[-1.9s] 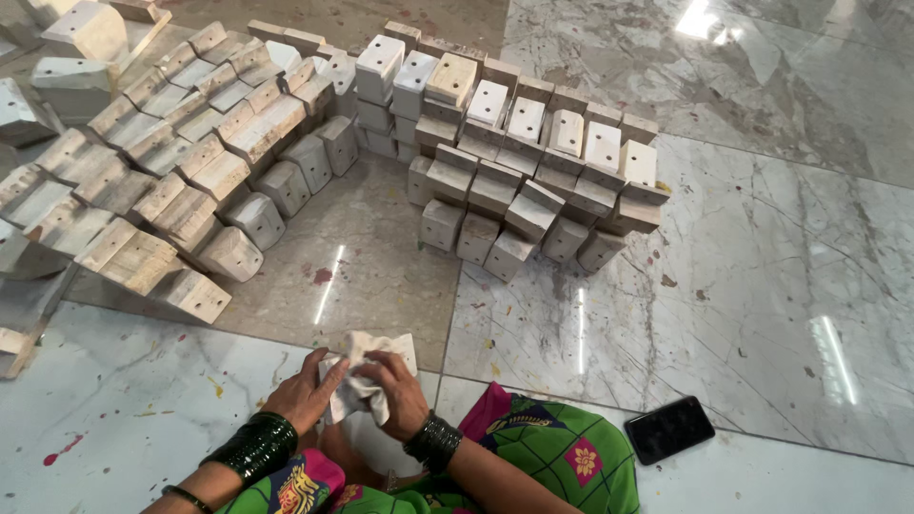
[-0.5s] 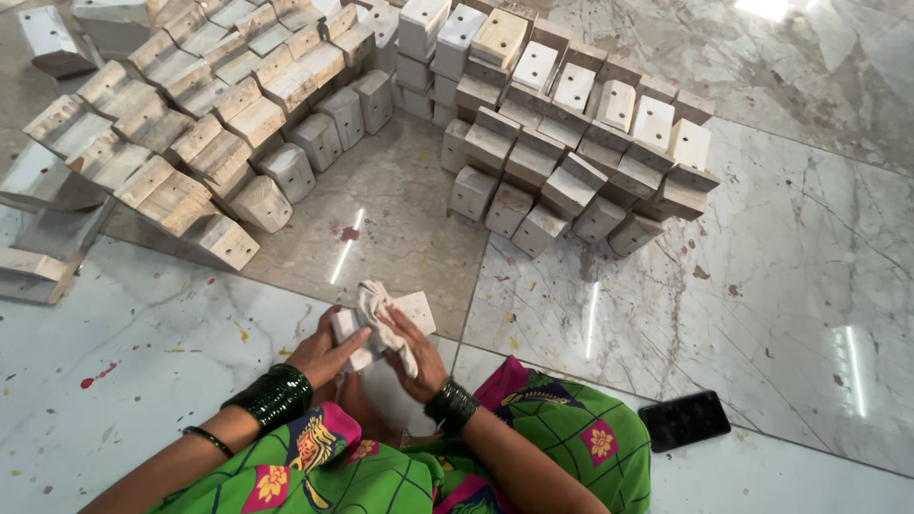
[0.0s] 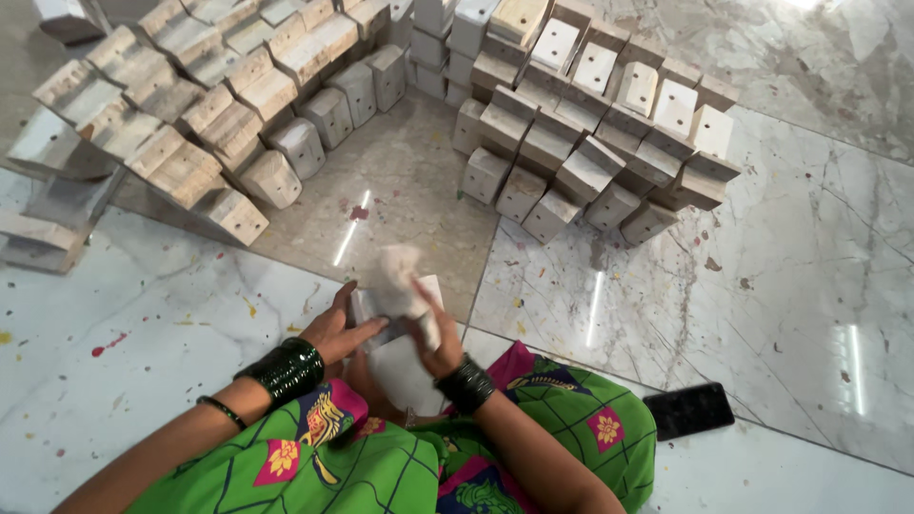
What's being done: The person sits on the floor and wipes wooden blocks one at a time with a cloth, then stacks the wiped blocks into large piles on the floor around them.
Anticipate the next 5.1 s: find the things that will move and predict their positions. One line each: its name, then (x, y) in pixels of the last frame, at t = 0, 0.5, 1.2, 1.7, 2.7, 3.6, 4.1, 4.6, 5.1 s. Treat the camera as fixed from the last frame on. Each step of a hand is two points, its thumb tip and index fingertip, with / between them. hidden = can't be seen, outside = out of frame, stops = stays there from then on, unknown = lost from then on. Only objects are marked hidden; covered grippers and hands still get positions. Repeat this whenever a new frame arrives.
pale wooden block with angled slats: (388, 307) (395, 310) (403, 321) (414, 312) (393, 328) (403, 315) (406, 314) (399, 304) (402, 325)
off-white wiping cloth: (401, 286) (448, 288) (447, 290) (385, 320) (435, 303) (458, 288) (444, 287) (450, 298) (439, 300)
left hand: (382, 324)/(350, 281) (379, 328)/(347, 285) (388, 352)/(379, 279) (374, 359)/(370, 311) (364, 361)/(366, 298) (356, 341)/(412, 319) (352, 328)/(416, 300) (371, 325)/(385, 298) (368, 336)/(404, 278)
right hand: (413, 322)/(413, 285) (444, 295)/(451, 283) (452, 305)/(452, 279) (409, 345)/(397, 321) (445, 312)/(443, 299) (467, 288)/(467, 273) (445, 297)/(447, 282) (445, 300)/(446, 284) (442, 307)/(440, 293)

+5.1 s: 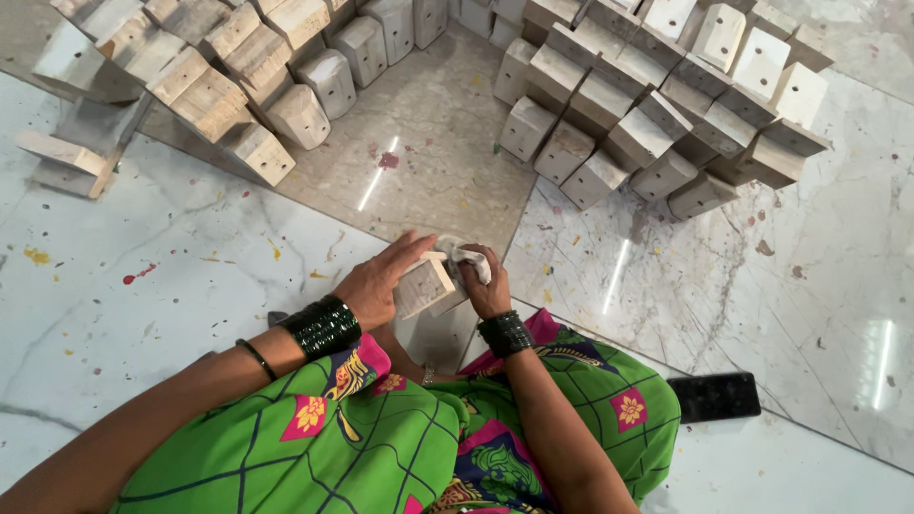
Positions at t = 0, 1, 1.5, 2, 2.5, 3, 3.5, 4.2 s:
pale wooden block with angled slats: (426, 281) (424, 282) (422, 279) (422, 281) (423, 292) (423, 273) (420, 268) (408, 253)
off-white wiping cloth: (464, 258) (496, 253) (473, 262) (472, 259) (460, 272) (489, 255) (473, 255) (448, 299)
left hand: (390, 288)/(431, 234) (391, 273)/(403, 247) (387, 271)/(399, 244) (388, 271)/(398, 244) (388, 291)/(423, 262) (388, 267)/(392, 226) (384, 261)/(379, 213) (366, 251)/(341, 214)
right hand: (466, 265)/(465, 251) (494, 257)/(494, 242) (473, 273)/(472, 255) (470, 274)/(469, 257) (449, 278)/(459, 253) (482, 262)/(487, 234) (470, 266)/(469, 243) (456, 306)/(434, 294)

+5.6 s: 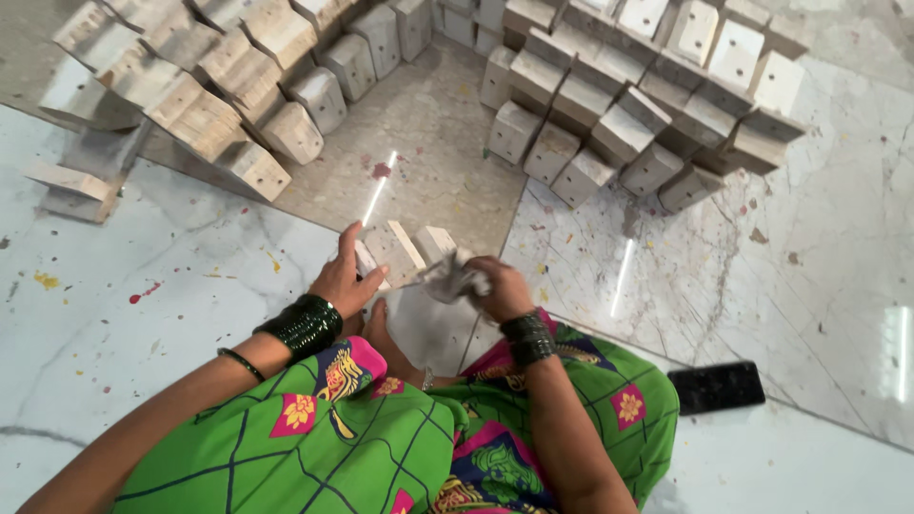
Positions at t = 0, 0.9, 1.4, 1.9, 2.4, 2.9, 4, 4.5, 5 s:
pale wooden block with angled slats: (406, 253) (411, 256) (419, 283) (423, 294) (422, 294) (418, 280) (420, 278) (429, 275) (431, 273)
off-white wiping cloth: (456, 280) (460, 265) (453, 271) (460, 274) (460, 276) (451, 262) (469, 260) (462, 259) (462, 238)
left hand: (383, 270)/(354, 220) (402, 278)/(376, 216) (397, 293)/(415, 237) (383, 299)/(436, 255) (380, 299)/(436, 260) (387, 287)/(409, 235) (395, 283)/(409, 238) (410, 297)/(418, 233) (414, 307)/(423, 231)
right hand: (468, 286)/(465, 264) (470, 277)/(464, 257) (463, 272)/(456, 247) (468, 274)/(461, 251) (463, 272)/(458, 250) (447, 279)/(441, 253) (470, 264)/(466, 245) (456, 278)/(452, 253) (466, 270)/(464, 234)

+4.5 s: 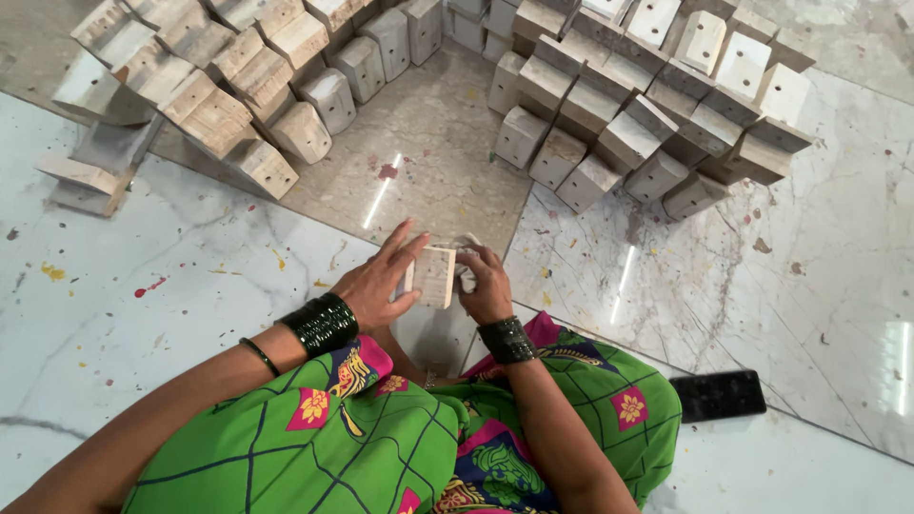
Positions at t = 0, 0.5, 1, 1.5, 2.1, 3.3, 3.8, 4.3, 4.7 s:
pale wooden block with angled slats: (433, 277) (435, 275) (435, 265) (431, 271) (437, 292) (428, 268) (424, 255) stops
off-white wiping cloth: (466, 261) (466, 240) (484, 260) (467, 269) (449, 257) (479, 263) (499, 261) (471, 263) (477, 252)
left hand: (413, 298)/(422, 234) (417, 308)/(428, 232) (417, 304)/(424, 223) (411, 311)/(429, 236) (407, 324)/(444, 259) (406, 307)/(419, 240) (398, 296)/(397, 230) (400, 301)/(406, 233) (398, 300)/(398, 234)
right hand: (459, 280)/(455, 255) (470, 272)/(468, 237) (508, 257)/(505, 242) (455, 287)/(467, 231) (437, 289)/(446, 254) (465, 275)/(480, 234) (488, 270)/(492, 239) (470, 287)/(470, 242) (480, 270)/(485, 240)

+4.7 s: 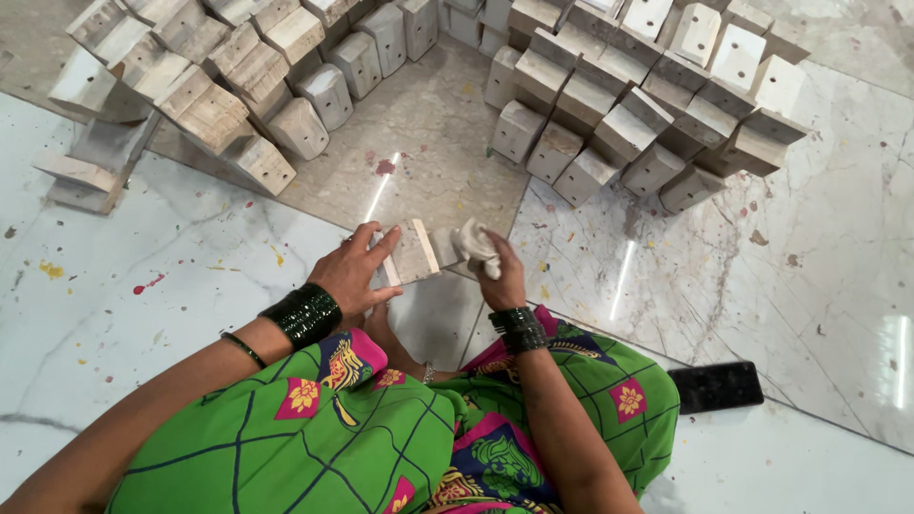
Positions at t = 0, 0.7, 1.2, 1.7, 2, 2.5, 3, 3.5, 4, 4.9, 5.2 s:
pale wooden block with angled slats: (418, 250) (408, 244) (409, 248) (412, 247) (412, 247) (420, 250) (409, 277) (416, 263) (419, 260) (438, 274) (446, 273)
off-white wiping cloth: (476, 247) (470, 263) (455, 266) (455, 268) (454, 268) (458, 264) (431, 259) (464, 258) (439, 258) (463, 243) (468, 238)
left hand: (396, 295)/(396, 230) (386, 260)/(352, 231) (394, 269)/(354, 236) (397, 268)/(375, 221) (396, 268)/(373, 222) (392, 278)/(390, 227) (396, 276)/(389, 243) (392, 266)/(368, 213) (404, 280)/(386, 233) (441, 294)/(427, 247) (443, 312)/(439, 239)
right hand: (478, 266)/(483, 235) (474, 274)/(476, 248) (460, 286)/(450, 257) (459, 284)/(453, 257) (457, 286)/(448, 259) (451, 281)/(452, 261) (437, 298)/(423, 253) (457, 286)/(454, 239) (425, 305)/(423, 251) (428, 298)/(448, 244) (438, 298)/(450, 249)

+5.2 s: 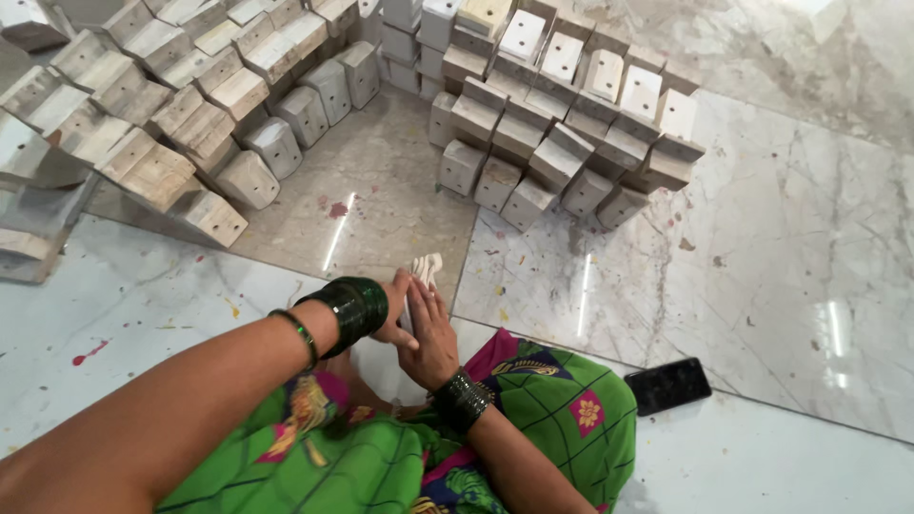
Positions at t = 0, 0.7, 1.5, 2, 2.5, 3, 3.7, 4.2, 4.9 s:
pale wooden block with angled slats: (408, 307) (435, 275) (430, 264) (439, 262) (417, 240) (413, 245) (406, 241) hidden hidden
off-white wiping cloth: (426, 270) (440, 321) (452, 291) (450, 301) (435, 278) (468, 243) (406, 210) (418, 205) (431, 204)
left hand: (409, 346)/(398, 274) (452, 288)/(415, 244) (424, 245)/(403, 234) (428, 245)/(419, 228) (397, 231)/(394, 213) (386, 240)/(391, 225) (384, 241)/(387, 223) (396, 240)/(389, 228) (399, 244)/(397, 230)
right hand: (402, 331)/(409, 282) (439, 294)/(436, 257) (434, 257)/(447, 233) (447, 254)/(454, 249) (436, 233)/(438, 227) (494, 230)/(491, 218) (410, 174)/(407, 187) (353, 212)/(363, 210) (371, 211)/(381, 210)

